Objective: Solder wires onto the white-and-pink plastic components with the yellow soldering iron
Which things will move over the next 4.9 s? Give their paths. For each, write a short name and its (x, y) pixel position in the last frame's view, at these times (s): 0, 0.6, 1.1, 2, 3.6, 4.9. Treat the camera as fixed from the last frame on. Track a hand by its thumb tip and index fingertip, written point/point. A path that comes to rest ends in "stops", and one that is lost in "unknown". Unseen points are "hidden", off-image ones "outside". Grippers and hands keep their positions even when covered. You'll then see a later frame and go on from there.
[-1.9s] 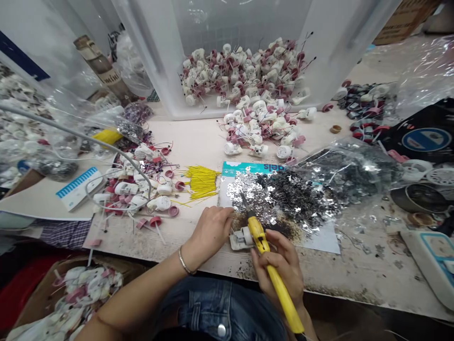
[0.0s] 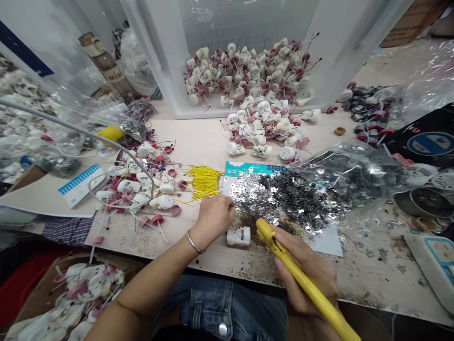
yellow soldering iron: (279, 250) (278, 252) (286, 210) (305, 255) (295, 265) (269, 245)
white-and-pink plastic component: (238, 236) (248, 252) (248, 252) (248, 252) (248, 252) (247, 242)
short yellow wire: hidden hidden hidden hidden (236, 216) (237, 229)
left hand: (230, 207)/(231, 212) (230, 209)/(227, 216) (219, 188)/(221, 191) (253, 215)/(249, 222) (232, 222)/(231, 227) (244, 245)/(248, 249)
right hand: (278, 256)/(274, 237) (267, 252)/(270, 260) (279, 215)/(276, 212) (290, 251)/(295, 255) (284, 276)/(287, 270) (255, 245)/(261, 258)

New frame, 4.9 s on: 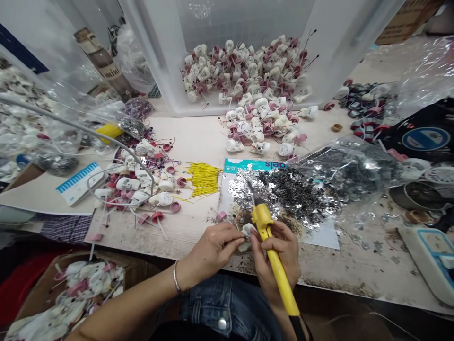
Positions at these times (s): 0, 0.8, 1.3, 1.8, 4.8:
left hand: (244, 239)/(247, 244) (236, 246)/(240, 249) (235, 244)/(238, 250) (235, 244)/(238, 252) (245, 118)/(242, 116)

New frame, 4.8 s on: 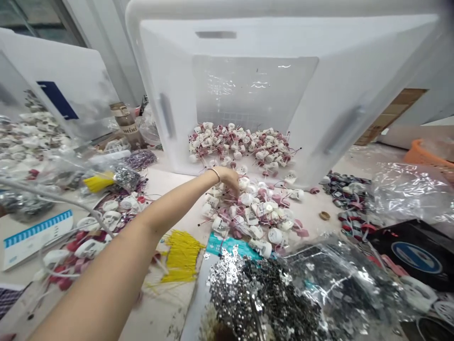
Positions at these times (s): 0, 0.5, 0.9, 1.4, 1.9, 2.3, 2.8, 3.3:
white-and-pink plastic component: hidden hidden (218, 243) outside outside outside outside outside
left hand: (237, 194)/(235, 191) (216, 230)/(223, 225) (224, 263)/(230, 237) outside outside outside outside outside

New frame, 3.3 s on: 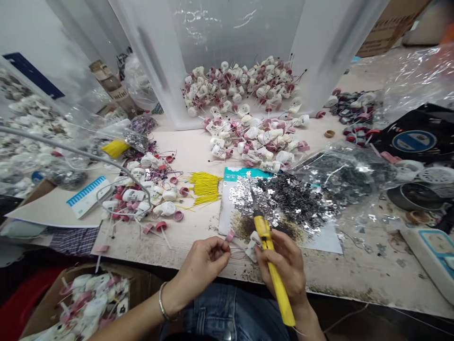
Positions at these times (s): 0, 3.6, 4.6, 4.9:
yellow soldering iron: (268, 247) (319, 291) (285, 259) (291, 276)
white-and-pink plastic component: (253, 246) (262, 233) (255, 242) (255, 240)
left hand: (228, 253)/(229, 256) (248, 240)/(249, 245) (238, 234)/(240, 244) (244, 224)/(244, 227)
right hand: (260, 252)/(260, 255) (313, 311)/(315, 299) (280, 267)/(283, 261) (299, 293)/(295, 276)

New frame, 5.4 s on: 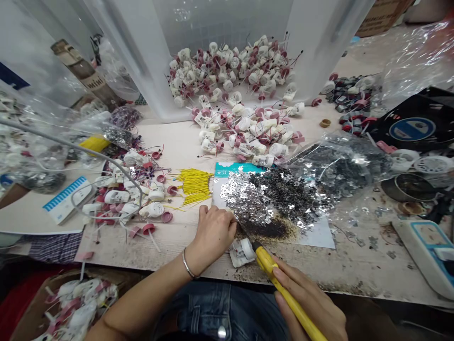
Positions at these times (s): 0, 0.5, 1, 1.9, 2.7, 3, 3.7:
yellow soldering iron: (275, 275) (279, 266) (287, 255) (273, 233) (280, 276) (274, 272) hidden
white-and-pink plastic component: (242, 252) (243, 254) (247, 260) stops
left hand: (233, 222)/(233, 229) (233, 222)/(233, 230) (221, 209)/(222, 210) (207, 199)/(211, 201) (230, 225)/(231, 228) (231, 223)/(231, 227) (223, 227)/(225, 228)
right hand: (285, 292)/(276, 272) (278, 276)/(276, 265) (274, 259)/(276, 268) (265, 237)/(264, 234) (291, 298)/(287, 279) (285, 291)/(275, 268) unknown

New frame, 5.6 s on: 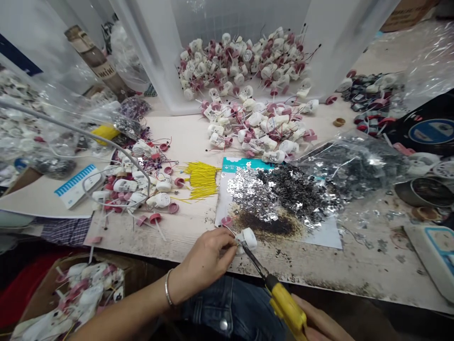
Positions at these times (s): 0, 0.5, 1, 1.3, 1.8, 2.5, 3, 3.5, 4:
yellow soldering iron: hidden hidden (278, 261) (268, 250) (260, 238) (293, 247) (293, 255) (311, 261) (278, 251)
white-and-pink plastic component: (246, 241) (245, 240) (245, 242) (239, 250) hidden hidden hidden hidden hidden
white-and-pink plastic component: hidden hidden hidden hidden hidden hidden (215, 139) (209, 138) (231, 244)
left hand: (234, 246)/(239, 254) (235, 247)/(237, 256) (234, 248)/(237, 256) (244, 269)/(242, 236) (101, 294)/(93, 297) (216, 141)/(220, 135) (217, 144)/(213, 134) (221, 142)/(214, 153) (247, 237)/(240, 225)

